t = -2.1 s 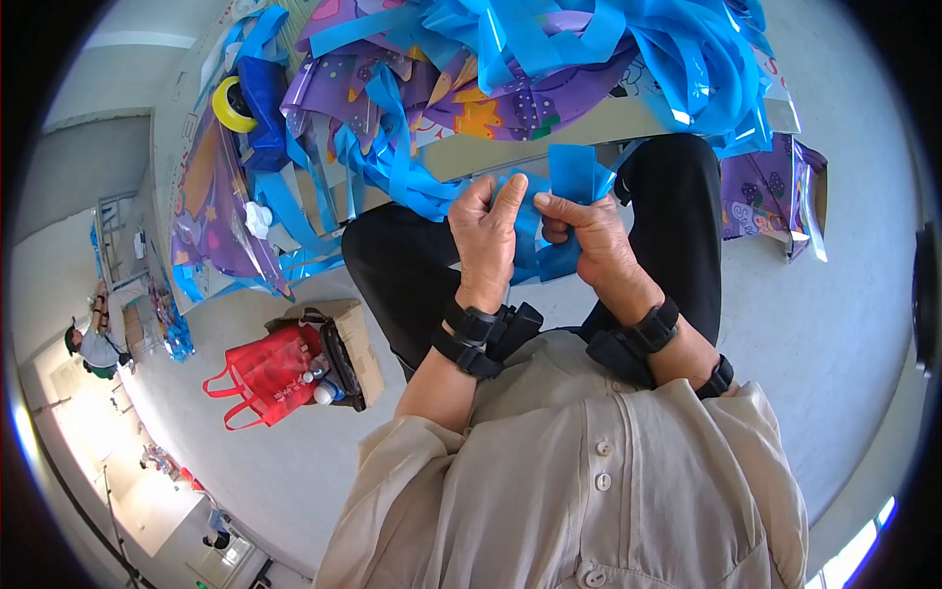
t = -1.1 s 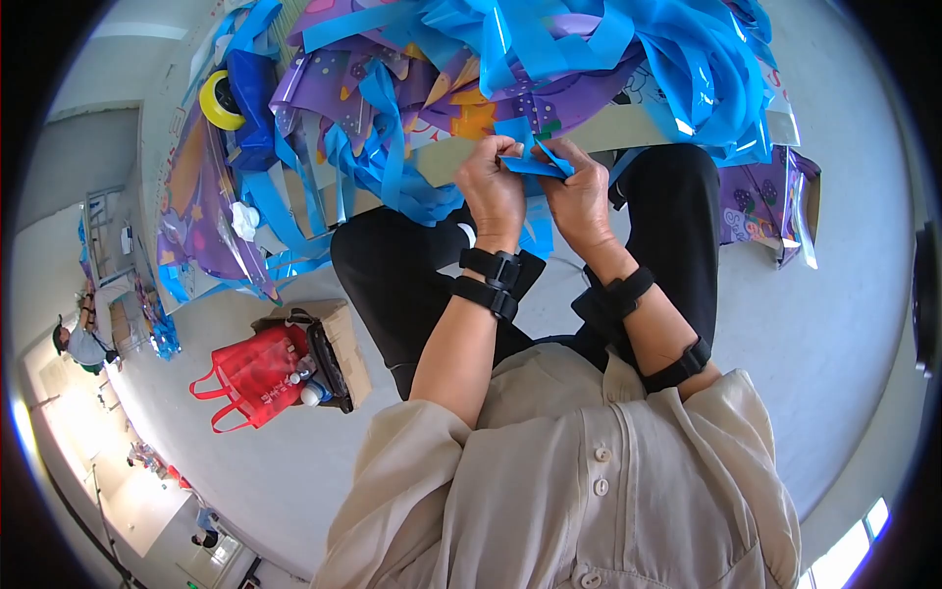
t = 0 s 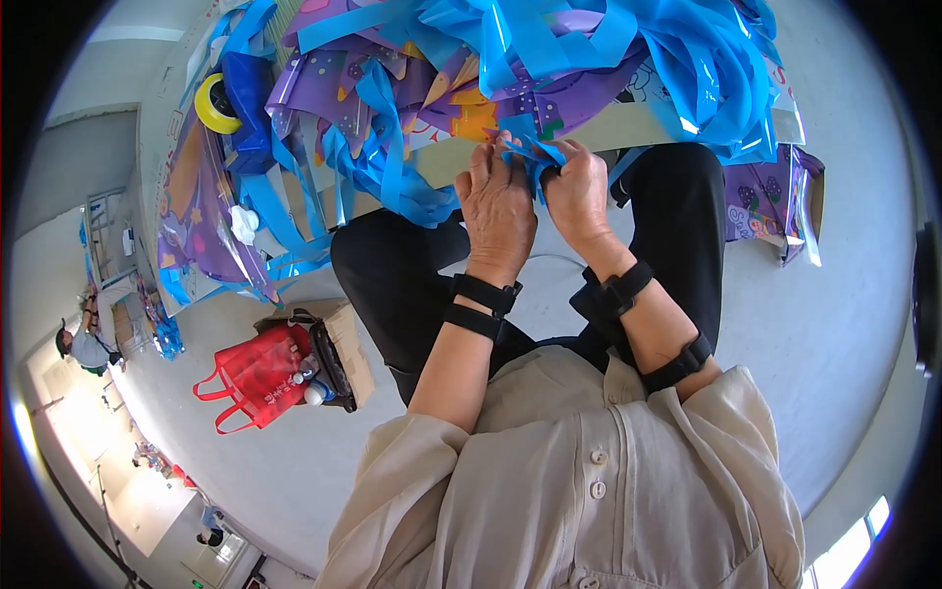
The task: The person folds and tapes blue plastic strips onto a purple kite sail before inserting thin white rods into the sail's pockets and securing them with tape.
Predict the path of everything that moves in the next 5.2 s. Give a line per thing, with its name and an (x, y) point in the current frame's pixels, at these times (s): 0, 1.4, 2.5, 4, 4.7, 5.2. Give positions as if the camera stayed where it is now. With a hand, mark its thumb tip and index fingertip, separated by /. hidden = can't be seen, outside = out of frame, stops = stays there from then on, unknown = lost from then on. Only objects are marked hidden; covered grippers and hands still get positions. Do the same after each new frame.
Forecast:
blue plastic strips: (536, 159) (514, 176) (514, 168) (520, 177) stops
piece of clear tape: hidden hidden (230, 160) (524, 127) (520, 112) (509, 110)
left hand: (524, 183)/(516, 152) (493, 178)/(489, 147) (222, 158)/(220, 166) (508, 134)/(521, 132) (492, 127)/(519, 104) (479, 110)/(498, 106)
right hand: (546, 167)/(539, 148) (543, 187)/(534, 151) (546, 182)/(531, 142) stops

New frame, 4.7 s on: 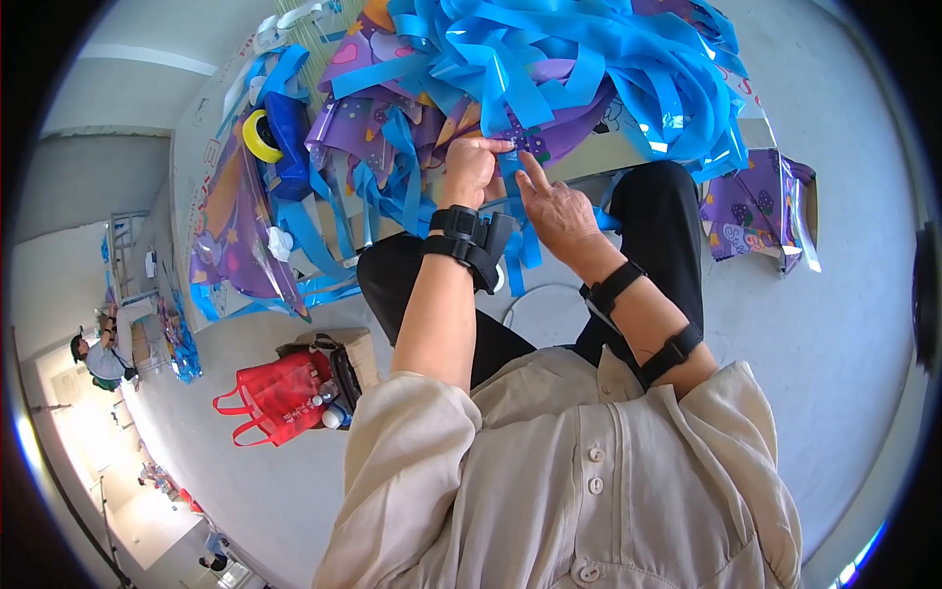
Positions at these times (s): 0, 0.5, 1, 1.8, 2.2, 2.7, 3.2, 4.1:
blue plastic strips: (514, 203) (511, 203) (516, 202) (563, 229) (561, 223) (560, 240) (571, 210) (559, 217)
left hand: (491, 162)/(512, 141) (481, 149)/(497, 145) (494, 159)/(491, 129) (561, 207)/(541, 215) (550, 214)/(548, 220) (542, 205)/(539, 220) (550, 202)/(533, 232) (295, 228)/(302, 238)
right hand: (538, 202)/(529, 174) (536, 198)/(524, 172) (544, 203)/(530, 183) (596, 178)/(551, 212) (578, 192)/(548, 222) (593, 193)/(587, 203) (557, 225)/(570, 227) (551, 225)/(561, 226)

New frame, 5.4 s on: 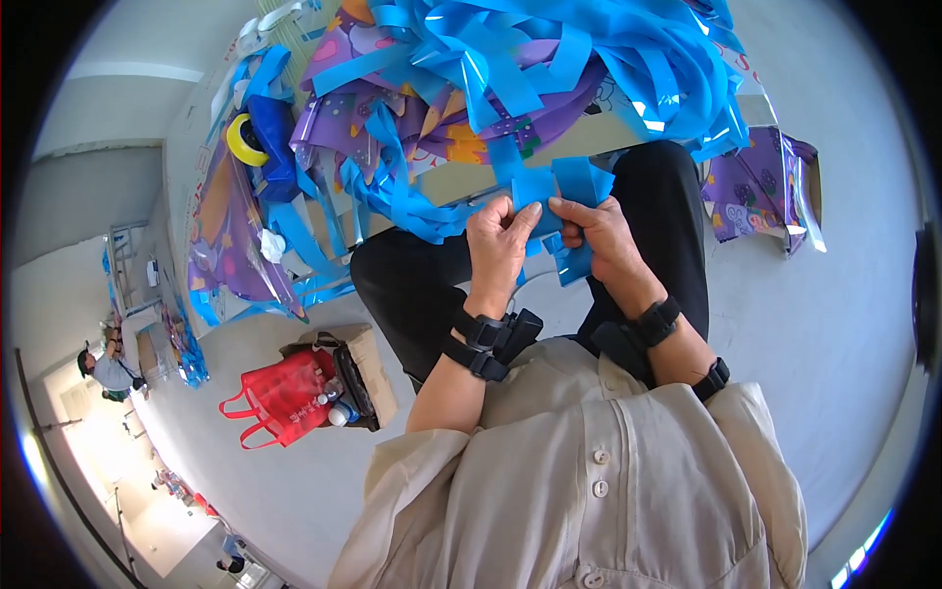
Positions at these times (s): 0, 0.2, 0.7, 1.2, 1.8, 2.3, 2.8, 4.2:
blue plastic strips: (548, 188) (553, 191) (554, 154) (551, 151) (553, 156) (537, 168) (539, 170) (521, 188)
left hand: (543, 212)/(531, 226) (550, 198)/(531, 224) (530, 186)/(544, 152) (526, 184)/(538, 147) (530, 188)/(538, 151) (533, 191)/(540, 159) (534, 194)/(540, 157) (246, 192)/(241, 192)
right hand: (551, 204)/(560, 207) (559, 191)/(570, 200) (550, 153)/(564, 154) (552, 150)/(570, 148) (563, 157)/(569, 151) (558, 182)/(546, 158) (558, 186)/(551, 156) (563, 188)/(552, 157)

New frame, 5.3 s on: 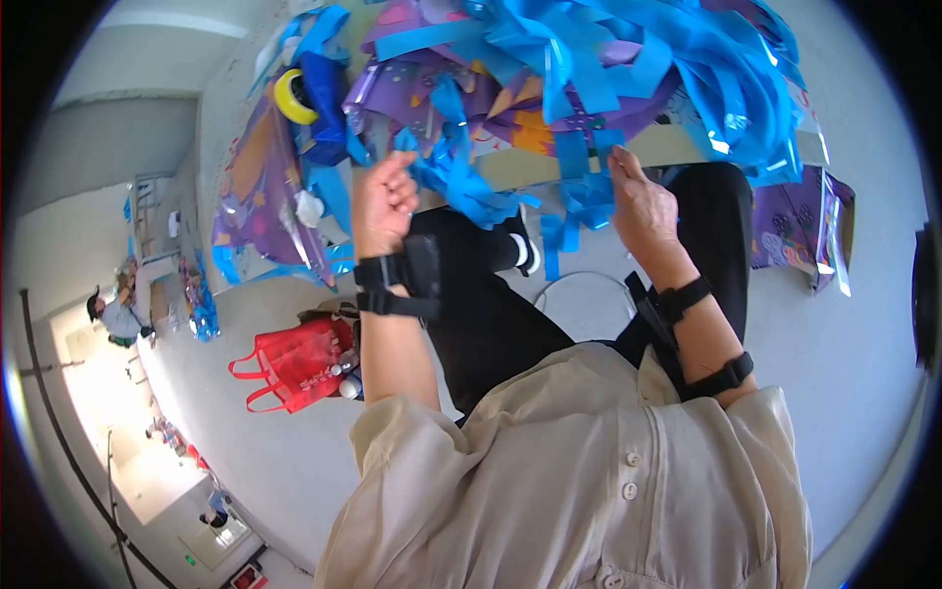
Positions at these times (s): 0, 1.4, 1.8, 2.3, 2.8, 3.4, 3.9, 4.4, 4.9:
blue plastic strips: (589, 188) (599, 178) (595, 177) (604, 238) (683, 188) (808, 181) hidden hidden hidden
blue plastic strips: hidden hidden hidden hidden hidden hidden (816, 207) (663, 57) (662, 91)
purple patterned kite sail: (577, 118) (577, 118) (577, 118) (577, 118) (576, 98) hidden hidden hidden hidden
piece of clear tape: (414, 153) (601, 128) (612, 134) hidden hidden hidden hidden hidden hidden
left hand: (397, 153)/(409, 157) (582, 120)/(586, 111) (584, 105)/(587, 97) (615, 223)/(609, 181) (599, 75)/(601, 40) outside outside (561, 96)/(569, 66) (508, 62)/(513, 59)
right hand: (628, 191)/(617, 162) (623, 192)/(612, 175) (627, 196)/(621, 188) (614, 274)/(613, 265) (697, 143)/(710, 121) (870, 137)/(875, 138) (800, 228)/(786, 193) (643, 86)/(636, 70) (640, 57)/(629, 68)

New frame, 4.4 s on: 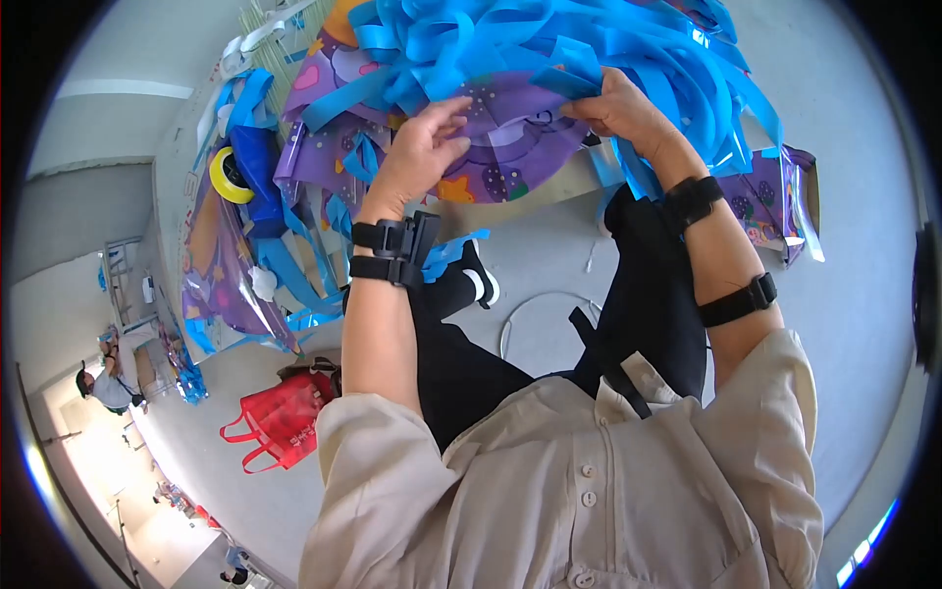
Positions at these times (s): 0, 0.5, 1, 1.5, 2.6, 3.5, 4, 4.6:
blue plastic strips: (577, 77) (586, 109) (564, 239) (517, 270) (519, 267) (517, 221) (513, 218) (512, 212)
left hand: (473, 144)/(479, 107) (420, 113)/(427, 107) (495, 213)/(482, 229) (497, 250)/(495, 262) (491, 238)/(475, 271) (494, 223)/(485, 228) (489, 216)/(480, 209) (491, 232)/(488, 213)
right hand: (559, 114)/(551, 96) (557, 77)/(548, 91) (581, 170)/(524, 217) (513, 241)/(493, 255) (512, 250)/(521, 246) (506, 220)/(512, 216) (508, 229)/(506, 218) (504, 225)/(503, 216)

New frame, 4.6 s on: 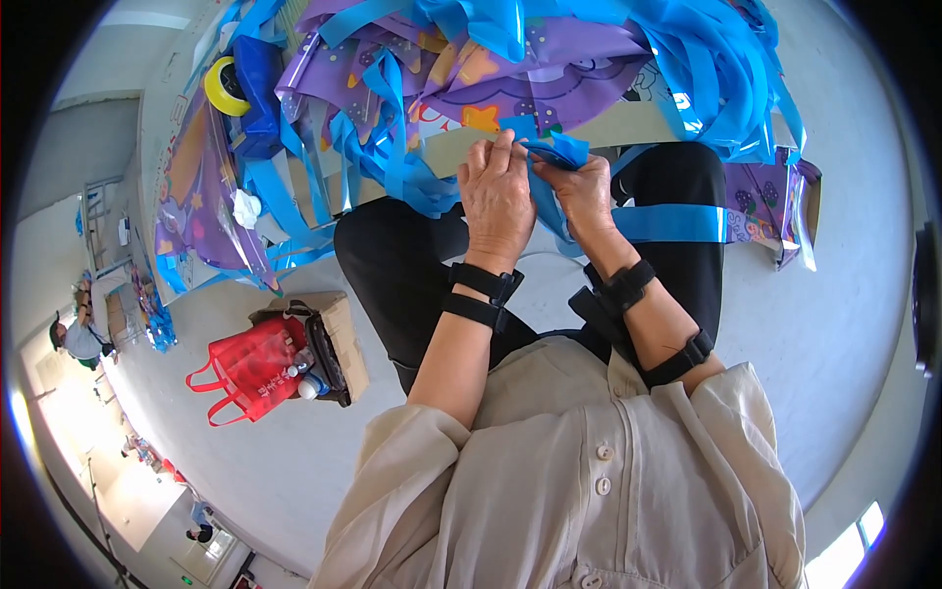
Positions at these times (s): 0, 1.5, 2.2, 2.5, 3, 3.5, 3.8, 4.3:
blue plastic strips: (545, 150) (544, 153) (522, 164) (523, 165) (517, 166) stops
piece of clear tape: hidden hidden hidden hidden hidden hidden (228, 131) (283, 170)
left hand: (519, 168)/(519, 147) (520, 174)/(519, 155) (523, 182)/(521, 158) (522, 183)/(518, 162) (475, 162)/(482, 139) (233, 133)/(232, 136) (226, 128)/(221, 135) (275, 159)/(275, 169)
right hand: (534, 163)/(532, 154) (533, 166)/(533, 161) (543, 180)/(531, 153) (541, 181)/(529, 150) (544, 184)/(536, 155) (546, 181)/(533, 150) stops

